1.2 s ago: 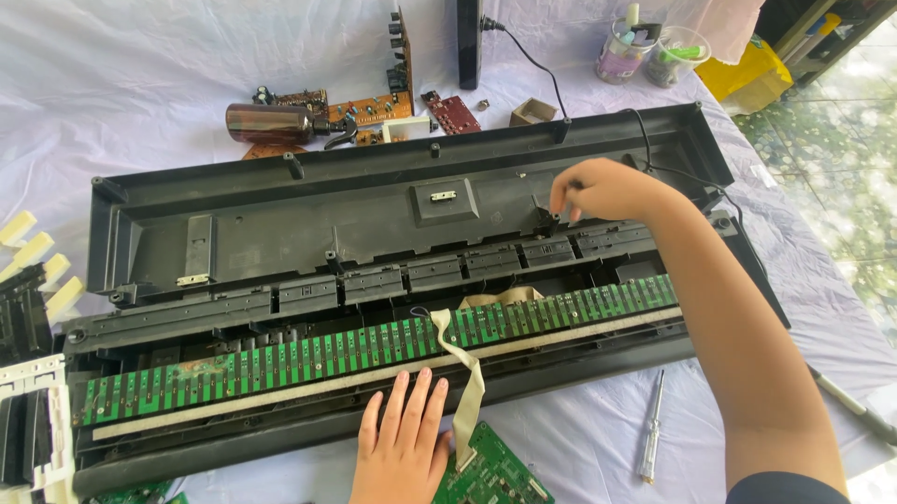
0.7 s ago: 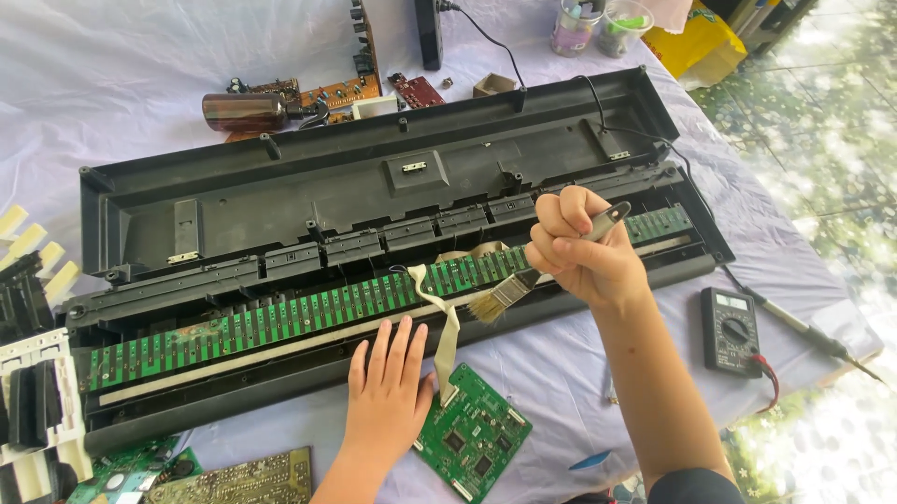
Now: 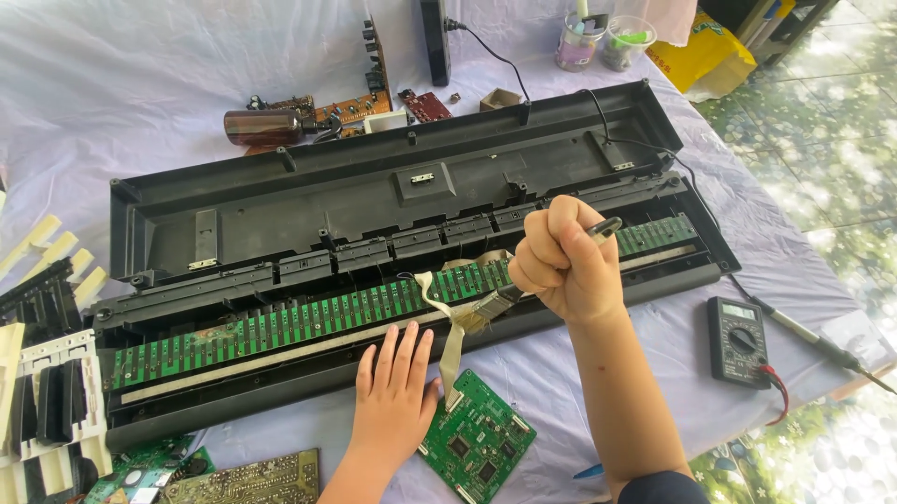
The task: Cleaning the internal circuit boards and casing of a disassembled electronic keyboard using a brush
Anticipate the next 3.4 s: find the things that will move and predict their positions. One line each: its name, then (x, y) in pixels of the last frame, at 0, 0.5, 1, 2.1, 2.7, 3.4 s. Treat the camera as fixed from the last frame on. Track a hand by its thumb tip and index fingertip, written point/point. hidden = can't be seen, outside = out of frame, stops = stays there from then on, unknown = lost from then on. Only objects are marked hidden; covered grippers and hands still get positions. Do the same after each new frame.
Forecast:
paintbrush with dark handle: (530, 280) (557, 252) (557, 216) (561, 215) (539, 224) (471, 275)
right hand: (563, 227)/(570, 252) (561, 206)/(579, 235) (526, 198)/(534, 233) (538, 198)/(555, 236) (505, 211)/(513, 245) (459, 265)/(452, 288)

